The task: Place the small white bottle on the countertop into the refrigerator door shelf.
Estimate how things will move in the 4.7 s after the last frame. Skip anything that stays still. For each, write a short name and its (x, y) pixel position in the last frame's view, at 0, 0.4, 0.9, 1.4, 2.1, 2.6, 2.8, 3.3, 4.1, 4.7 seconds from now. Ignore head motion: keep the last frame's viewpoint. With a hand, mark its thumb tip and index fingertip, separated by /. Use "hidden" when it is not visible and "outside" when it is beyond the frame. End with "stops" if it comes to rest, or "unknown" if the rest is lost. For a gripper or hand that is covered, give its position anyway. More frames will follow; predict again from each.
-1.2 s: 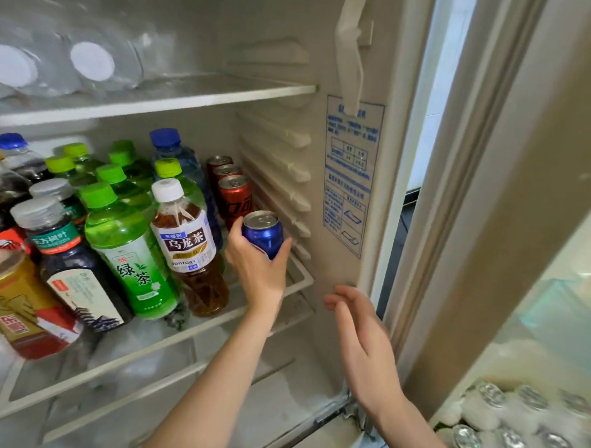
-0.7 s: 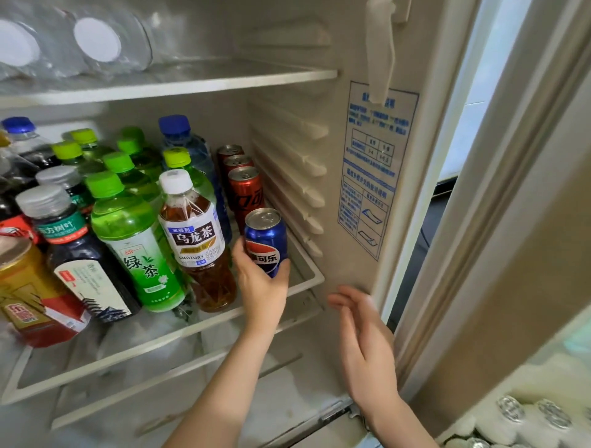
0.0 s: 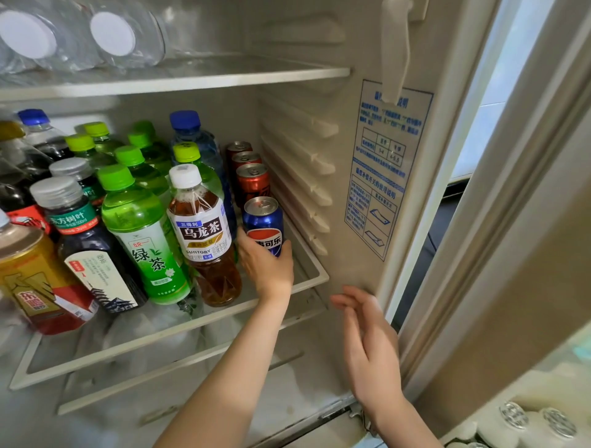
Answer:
white refrigerator door: (549, 305) (549, 305) (549, 305) (549, 305) (549, 305) outside hidden hidden hidden outside
left hand: (289, 242)/(240, 223) (283, 279)/(243, 242) (220, 349)/(221, 346) outside unknown
right hand: (348, 308)/(338, 291) (343, 309)/(337, 295) (323, 327)/(320, 310) outside/(388, 444) outside outside outside unknown

